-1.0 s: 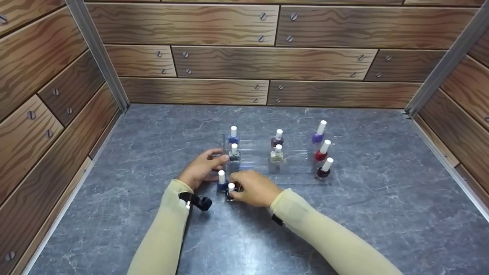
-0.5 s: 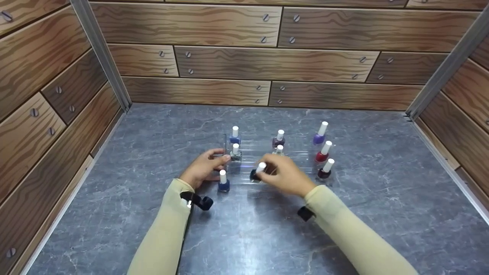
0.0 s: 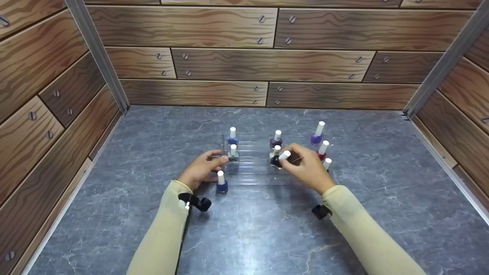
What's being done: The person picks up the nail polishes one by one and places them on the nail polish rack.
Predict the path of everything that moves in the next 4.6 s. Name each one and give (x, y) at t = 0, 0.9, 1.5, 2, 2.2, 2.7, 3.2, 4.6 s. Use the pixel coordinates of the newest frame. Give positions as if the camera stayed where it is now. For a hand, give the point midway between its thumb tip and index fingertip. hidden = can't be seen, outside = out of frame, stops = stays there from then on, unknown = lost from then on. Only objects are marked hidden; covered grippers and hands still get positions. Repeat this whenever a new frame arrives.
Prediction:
black nail polish bottle with white cap: (280, 160) (279, 170) stops
right hand: (287, 162) (287, 172) (283, 174) (281, 171) (280, 171) (294, 166) (304, 166) (263, 182)

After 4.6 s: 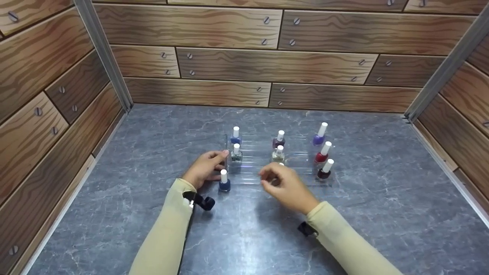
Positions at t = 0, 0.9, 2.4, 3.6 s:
dark blue nail polish bottle with white cap: (225, 182) (225, 181) (241, 164) (243, 157)
right hand: (266, 182) (232, 187) (246, 166) (249, 156)

